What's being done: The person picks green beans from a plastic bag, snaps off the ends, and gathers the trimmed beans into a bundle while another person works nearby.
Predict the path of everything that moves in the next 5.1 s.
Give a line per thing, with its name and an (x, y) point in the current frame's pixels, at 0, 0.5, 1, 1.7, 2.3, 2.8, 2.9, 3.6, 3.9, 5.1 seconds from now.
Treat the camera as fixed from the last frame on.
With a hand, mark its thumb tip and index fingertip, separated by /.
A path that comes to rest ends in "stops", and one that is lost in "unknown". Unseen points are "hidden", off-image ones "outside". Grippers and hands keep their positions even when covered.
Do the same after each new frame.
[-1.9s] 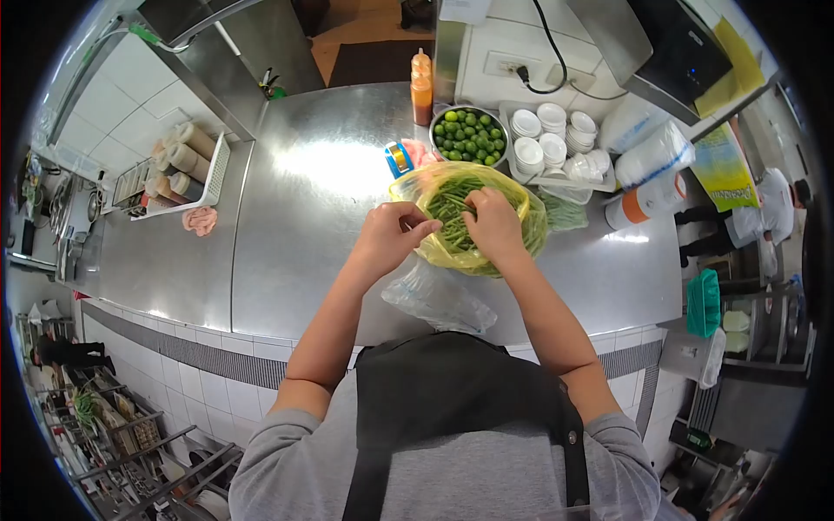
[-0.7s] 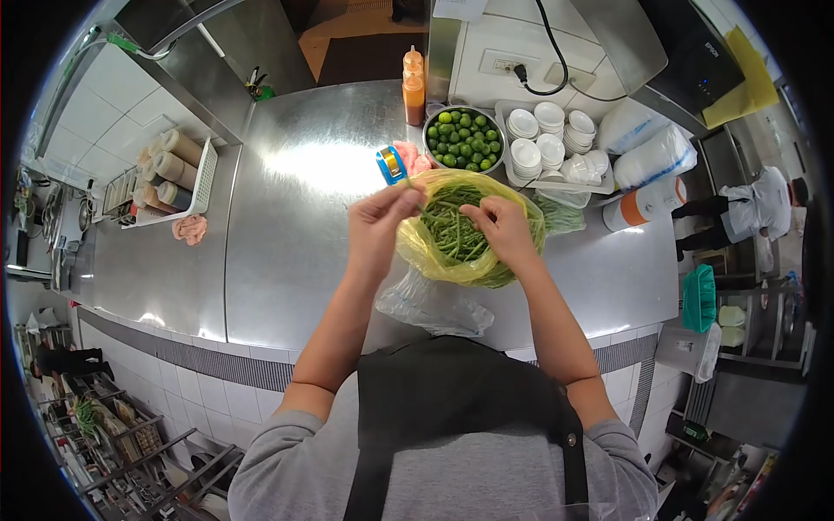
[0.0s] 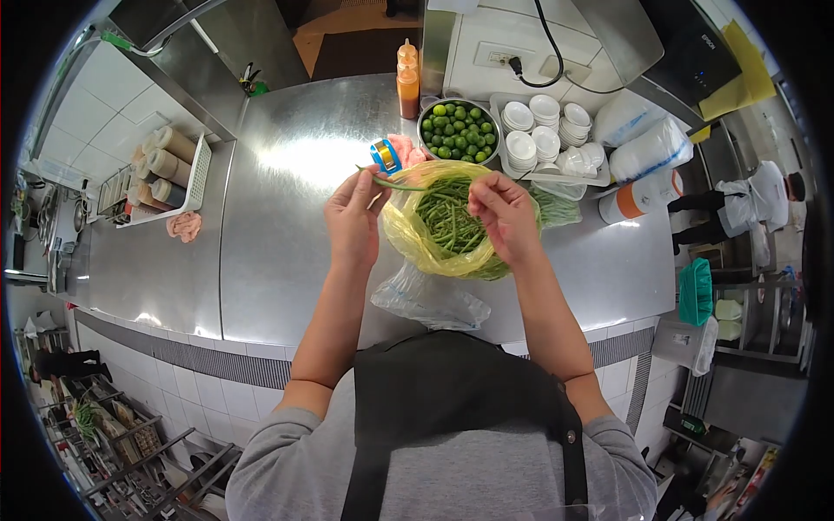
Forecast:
bundle of green beans: hidden (393, 196) (422, 221) (405, 195) (418, 205) (434, 210) (435, 209) (396, 186) (391, 187) (429, 207)
green bean: hidden hidden hidden hidden hidden (461, 208) (462, 206) (426, 181) (424, 182) hidden
left hand: (367, 175)/(378, 169) (425, 197)/(422, 186) (449, 229)/(446, 221) (416, 184)/(418, 178) (405, 191)/(420, 181) (457, 218)/(454, 208) (463, 219)/(460, 210) (429, 183)/(429, 177) (422, 180)/(421, 172) (455, 211)/(456, 213)
right hand: (488, 181)/(483, 189) (455, 225)/(455, 215) (467, 202)/(470, 202) (436, 221)/(441, 215) (468, 214)/(477, 212) (479, 209)/(472, 204) (474, 211)/(471, 205) (466, 211)/(471, 215) (441, 210)/(445, 207) (469, 204)/(470, 203)

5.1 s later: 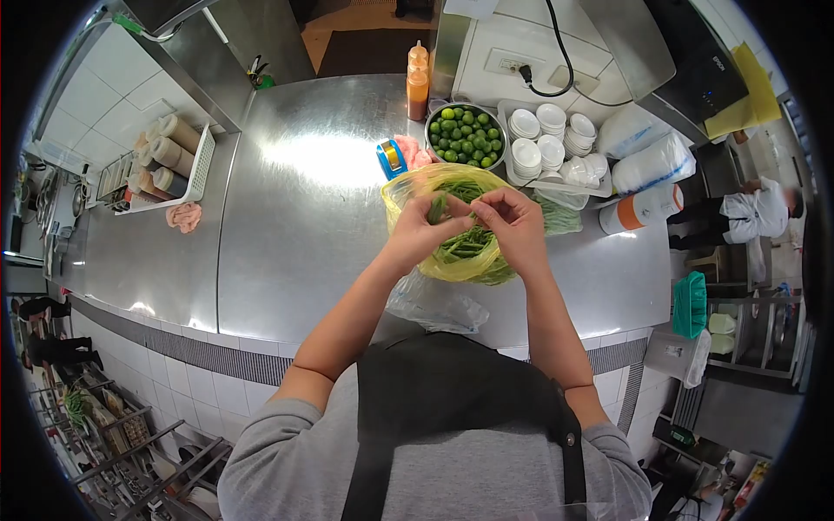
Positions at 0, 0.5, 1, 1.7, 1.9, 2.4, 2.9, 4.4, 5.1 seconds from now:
bundle of green beans: (437, 210) (442, 211) (396, 195) (410, 206) (413, 207) (442, 213) (442, 210) (398, 199) (433, 208)
left hand: (462, 215)/(463, 218) (472, 222)/(472, 222) (424, 180)/(426, 172) (397, 185)/(409, 184) (405, 185)/(417, 182) (473, 218)/(470, 206) (468, 213)/(461, 205) (402, 176)/(406, 170) (467, 221)/(468, 221)
right hand: (476, 209)/(477, 208) (476, 208)/(481, 199) (465, 218)/(465, 230) (462, 248)/(451, 241) (460, 246)/(457, 239) (480, 204)/(487, 196) (485, 200)/(490, 197) (438, 224)/(439, 213) (486, 193)/(487, 188)

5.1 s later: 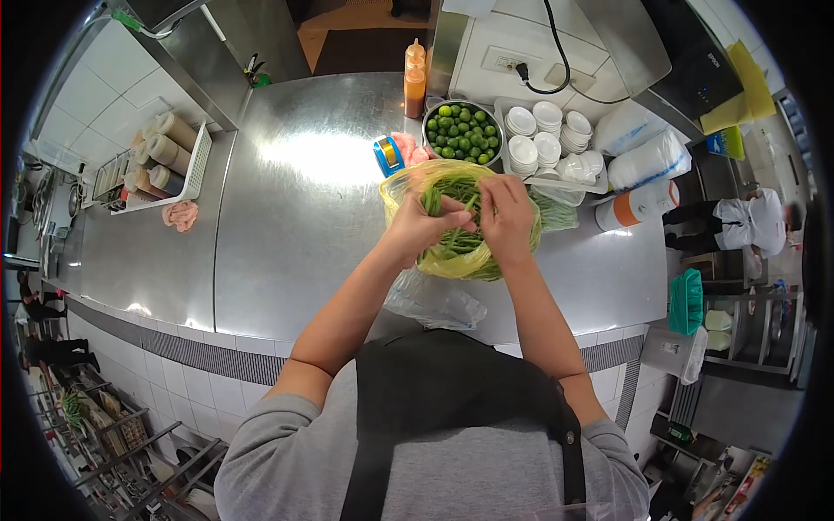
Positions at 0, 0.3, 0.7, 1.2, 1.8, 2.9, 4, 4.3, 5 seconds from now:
bundle of green beans: (431, 203) (402, 194) (397, 195) (396, 207) (436, 205) (426, 201) (420, 203) (402, 192) (387, 192)
green bean: (470, 204) (442, 194) (436, 192) hidden hidden hidden hidden hidden hidden
green bean: hidden hidden hidden hidden (476, 204) (481, 211) (455, 205) (440, 192) (429, 188)
left hand: (465, 216)/(466, 216) (430, 178)/(435, 176) (424, 179)/(428, 174) (397, 176)/(406, 180) (472, 210)/(475, 200) (462, 207)/(457, 194) (453, 196)/(463, 197) (432, 178)/(442, 176) (411, 169)/(420, 167)
right hand: (484, 188)/(486, 183) (468, 217)/(471, 221) (459, 216)/(458, 215) (470, 237)/(467, 232) (484, 196)/(483, 194) (496, 193)/(494, 194) (483, 203)/(492, 212) (479, 207)/(467, 210) (462, 206)/(464, 218)

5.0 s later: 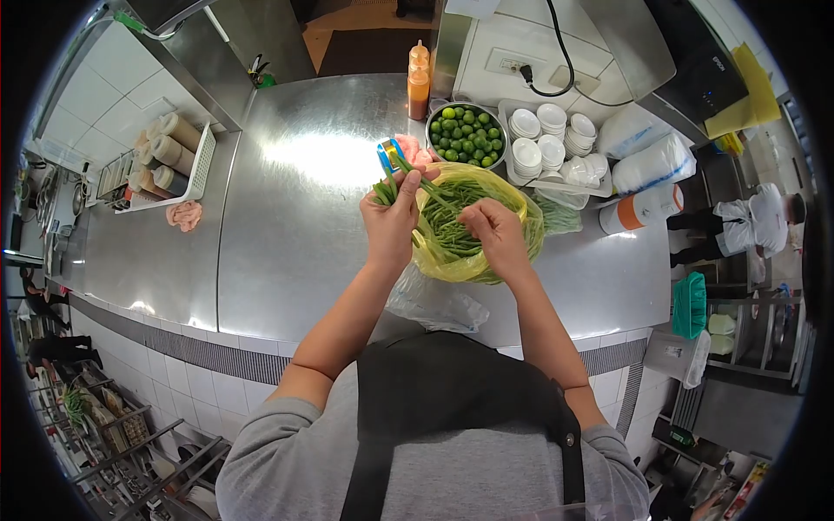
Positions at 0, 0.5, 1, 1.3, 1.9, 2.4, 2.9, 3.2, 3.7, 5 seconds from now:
bundle of green beans: (390, 195) (397, 208) (405, 194) (433, 205) (406, 196) (402, 195) (397, 196) (399, 194) (432, 206) (391, 200)
left hand: (413, 173)/(423, 171) (401, 172)/(414, 165) (430, 186)/(436, 193) (465, 216)/(463, 209) (442, 192)/(435, 190) (424, 181)/(424, 183) (410, 174)/(417, 191) (427, 181)/(436, 185) (468, 216)/(467, 209) (401, 174)/(406, 180)
right hand: (464, 210)/(466, 222) (471, 212)/(473, 219) (472, 206)/(475, 203) (475, 199)/(476, 199) (458, 225)/(464, 225) (466, 219)/(467, 224) (477, 243)/(478, 243) (485, 227)/(494, 226) (478, 209)/(481, 204) (474, 222)/(479, 222)

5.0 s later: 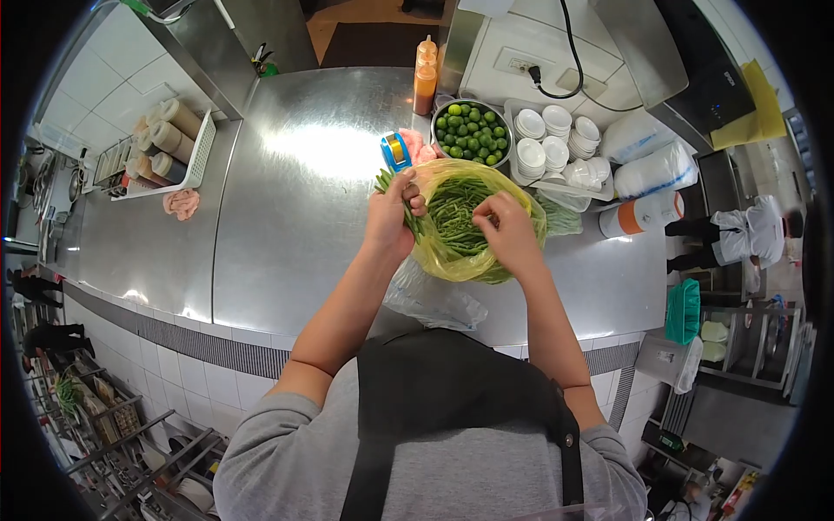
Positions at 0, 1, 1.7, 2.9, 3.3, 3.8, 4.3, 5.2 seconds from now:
bundle of green beans: (396, 195) (447, 207) (397, 194) (427, 198) (443, 208) (404, 194) (390, 195) (446, 208)
green bean: hidden (479, 205) (449, 199) hidden hidden hidden hidden hidden
green bean: hidden hidden hidden (476, 203) (476, 211) (446, 204) (435, 190) hidden
left hand: (408, 169)/(412, 175) (479, 219)/(472, 212) (429, 176)/(428, 172) (465, 200)/(467, 196) (478, 221)/(477, 217) (438, 184)/(440, 181) (402, 166)/(408, 165) (477, 227)/(477, 211)
right hand: (479, 221)/(483, 220) (491, 196)/(494, 193) (470, 222)/(468, 227) (479, 216)/(485, 211) (479, 206)/(482, 203) (477, 210)/(473, 217) (487, 205)/(483, 209) (488, 193)/(490, 196)

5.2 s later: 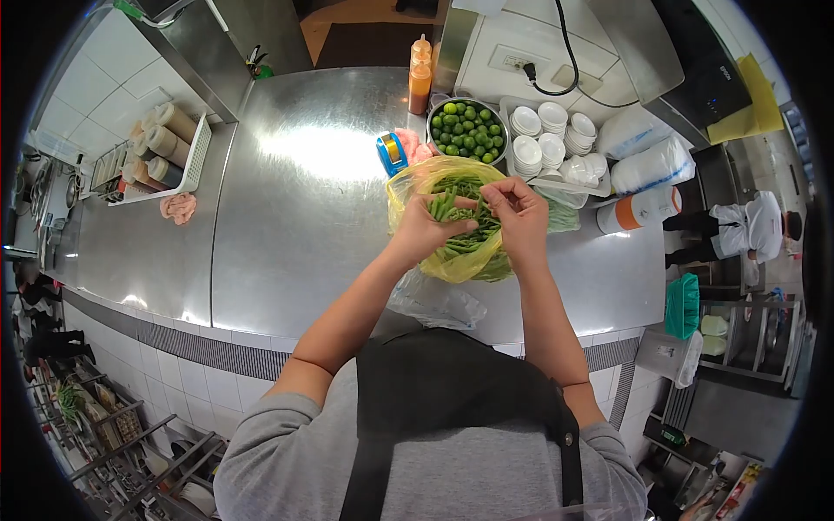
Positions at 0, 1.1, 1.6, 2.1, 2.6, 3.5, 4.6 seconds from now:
bundle of green beans: (443, 207) (395, 183) (382, 187) (385, 189) (429, 197) (381, 181) (398, 188)
green bean: (480, 206) (440, 191) hidden hidden hidden hidden hidden
green bean: hidden hidden hidden hidden (468, 207) (427, 188) hidden
left hand: (474, 225)/(474, 209) (435, 174)/(431, 176) (388, 159)/(394, 178) (407, 166)/(415, 169) (467, 202)/(462, 195) (410, 164)/(412, 159) (436, 182)/(433, 183)
right hand: (485, 191)/(487, 194) (462, 213)/(460, 218) (471, 210)/(465, 203) (466, 225)/(466, 217) (465, 215)/(470, 206) (456, 212)/(458, 213) (476, 220)/(477, 214)

